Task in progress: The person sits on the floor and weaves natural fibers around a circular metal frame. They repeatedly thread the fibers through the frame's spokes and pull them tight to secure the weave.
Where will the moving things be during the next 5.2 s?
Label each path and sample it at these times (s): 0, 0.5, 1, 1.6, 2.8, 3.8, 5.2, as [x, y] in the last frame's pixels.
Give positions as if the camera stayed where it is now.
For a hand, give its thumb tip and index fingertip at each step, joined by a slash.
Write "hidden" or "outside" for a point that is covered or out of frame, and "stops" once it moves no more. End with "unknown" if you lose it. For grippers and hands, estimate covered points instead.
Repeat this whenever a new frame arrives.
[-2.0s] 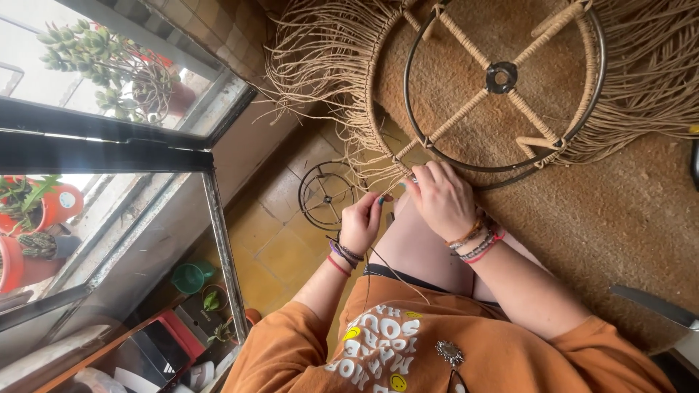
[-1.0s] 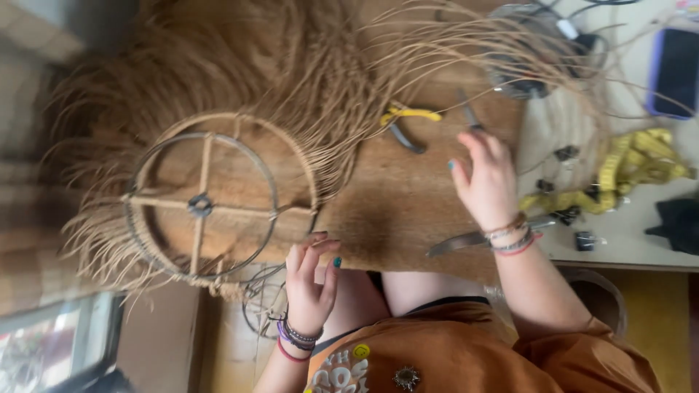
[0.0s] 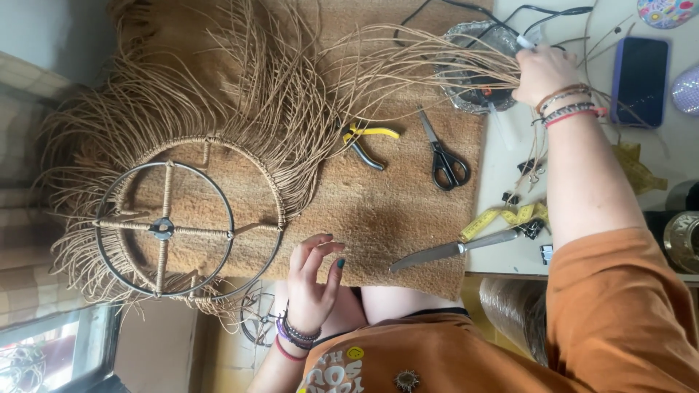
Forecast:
bundle of long tan fibers: [410, 63] [416, 57] [381, 63] [336, 156] [318, 176] [305, 197] [305, 197]
single tan fiber strand: hidden hidden hidden hidden hidden [344, 213] [326, 350]
left hand: [337, 258]/[342, 247] [341, 273]/[347, 261] [347, 287]/[360, 250] [337, 47]/[329, 84] [307, 278]/[310, 264] [316, 241]/[318, 229] [290, 279]/[313, 273]
right hand: [510, 93]/[523, 75] [511, 114]/[510, 92] [625, 105]/[618, 128] [383, 263]/[402, 250] [343, 198]/[344, 200] [347, 208]/[348, 209] [345, 261]/[333, 278]

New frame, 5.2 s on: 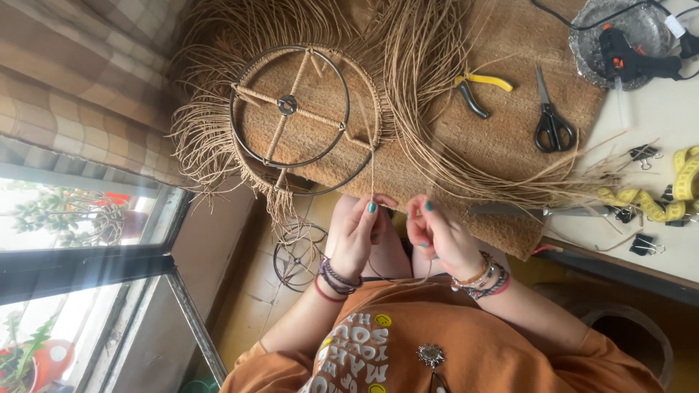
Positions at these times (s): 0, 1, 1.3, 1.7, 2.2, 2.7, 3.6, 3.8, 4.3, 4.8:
single tan fiber strand: [388, 276] [385, 292] [394, 297] [413, 303] [395, 240] [368, 210] [372, 270] [371, 255] [345, 237] [356, 234]
left hand: [372, 203]/[394, 205] [341, 190]/[355, 194] [343, 204]/[358, 197] [349, 192]/[381, 184] [340, 176]/[369, 189] [262, 120]/[278, 129] [343, 235]/[319, 202] [369, 261]/[367, 261] [340, 224]/[342, 229] [332, 199]/[333, 195]
right hand: [428, 201]/[409, 216] [393, 236]/[385, 220] [401, 225]/[393, 222] [414, 222]/[412, 244] [413, 215]/[401, 227] [418, 244]/[418, 258] [393, 259]/[399, 268] [381, 250]/[387, 257] [350, 238]/[347, 239] [354, 227]/[350, 233]

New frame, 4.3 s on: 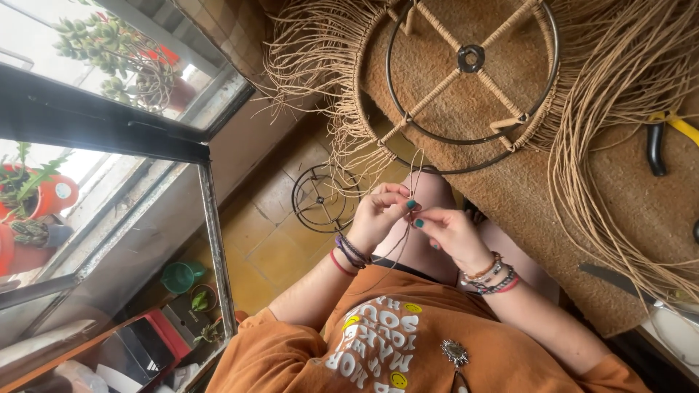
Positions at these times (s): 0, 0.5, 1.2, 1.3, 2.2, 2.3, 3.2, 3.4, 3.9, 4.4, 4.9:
circular metal frame with fiber fringe: [470, 59] [470, 59] [470, 59] [470, 59] [470, 59] [470, 59] [475, 70] [480, 68] [482, 71] [484, 78] [483, 78]
single tan fiber strand: [411, 218] [422, 219] [423, 225] [422, 224] [422, 177] [425, 172] [393, 200] [402, 196] [399, 198] [401, 197] [396, 193]
left hand: [413, 203]/[413, 209] [411, 170]/[414, 167] [421, 187]/[423, 193] [424, 185]/[432, 186] [419, 182]/[419, 189] [418, 181]/[418, 188] [389, 203]/[400, 205] [396, 206]/[410, 208] [387, 212]/[400, 215] [388, 211]/[400, 218] [387, 200]/[394, 211]
right hand: [415, 221]/[409, 220] [425, 212]/[417, 216] [426, 198]/[421, 204] [422, 198]/[416, 204] [416, 191]/[418, 200] [418, 195]/[420, 209] [423, 181]/[418, 173] [425, 180]/[418, 170] [409, 180]/[426, 179] [420, 185]/[419, 173] [418, 186]/[422, 181]

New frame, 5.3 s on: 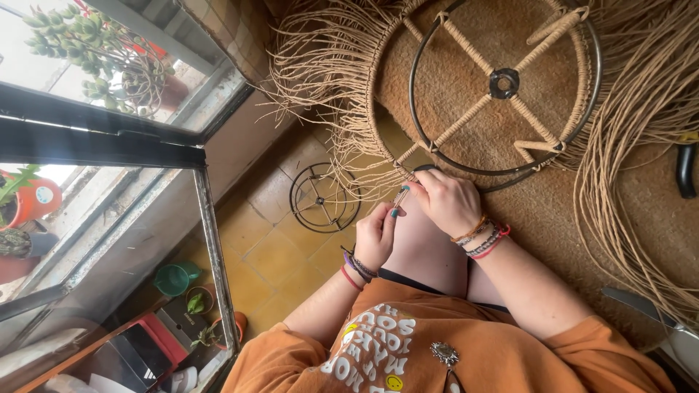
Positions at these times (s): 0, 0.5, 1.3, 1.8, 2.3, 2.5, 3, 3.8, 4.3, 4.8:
single tan fiber strand: [400, 199] [393, 192] [397, 190] [395, 191] [396, 192] [396, 188] [391, 184] hidden hidden hidden
single tan fiber strand: hidden hidden hidden hidden hidden hidden hidden hidden [631, 276] [639, 297]
left hand: [392, 211]/[403, 212] [377, 195]/[390, 187] [393, 188]/[407, 200] [391, 198]/[395, 203] [387, 192]/[393, 197] [385, 191]/[391, 194] [380, 188]/[382, 177] [544, 262]/[545, 257] [628, 259]/[617, 257] [656, 297]/[648, 290]
right hand: [408, 187]/[416, 177] [412, 182]/[409, 175] [394, 191]/[417, 189] [400, 179]/[422, 187] [416, 182]/[410, 180] [416, 179]/[405, 168] [413, 178]/[404, 164] [587, 277]/[584, 269] [587, 308]/[591, 288] [635, 315]/[626, 290]

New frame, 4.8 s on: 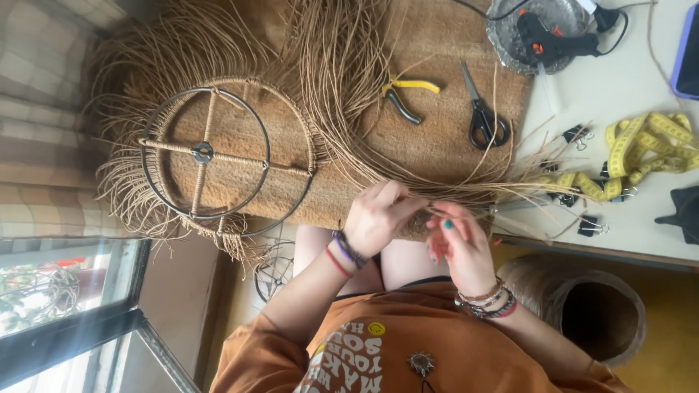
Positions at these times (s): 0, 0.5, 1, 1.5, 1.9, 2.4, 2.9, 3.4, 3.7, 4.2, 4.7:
single tan fiber strand: [428, 209] [370, 249] [358, 289] [348, 278] [341, 243] [341, 249] [303, 237] [299, 246] [322, 282] [297, 255] [318, 252]
left hand: [417, 205]/[419, 202] [272, 205]/[273, 205] [324, 234]/[339, 232] [311, 240]/[328, 217] [310, 233]/[340, 219] [316, 225]/[343, 234] [175, 189]/[201, 198] [163, 201]/[192, 206] [218, 229]/[151, 227] [298, 256]/[307, 263] [290, 229]/[278, 208]
right hand: [445, 222]/[436, 206] [485, 203]/[467, 229] [386, 219]/[376, 231] [350, 249]/[344, 256] [357, 250]/[358, 263] [355, 246]/[353, 249] [373, 253]/[365, 262] [370, 259]/[381, 275] [378, 275]/[382, 286] [327, 244]/[318, 228] [318, 250]/[318, 263]

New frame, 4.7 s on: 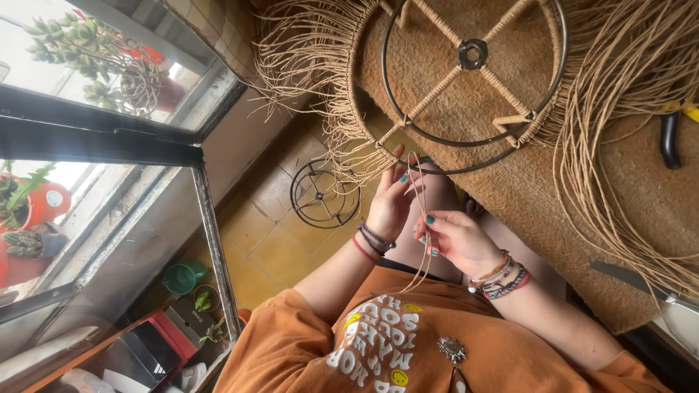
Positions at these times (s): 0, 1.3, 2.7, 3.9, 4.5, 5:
circular metal frame with fiber fringe: [472, 55] [472, 55] [472, 55] [473, 58] [484, 65] [483, 66]
single tan fiber strand: [424, 218] [425, 229] [428, 176] [400, 189] [401, 198] [399, 191]
left hand: [409, 179]/[403, 148] [424, 175]/[431, 190] [421, 172]/[420, 176] [397, 189]/[408, 197] [394, 205]/[407, 213] [388, 198]/[402, 205]
right hand: [426, 218]/[419, 229] [426, 198]/[418, 206] [417, 189]/[423, 187] [422, 172]/[420, 166] [410, 184]/[421, 170] [420, 178]/[421, 167]

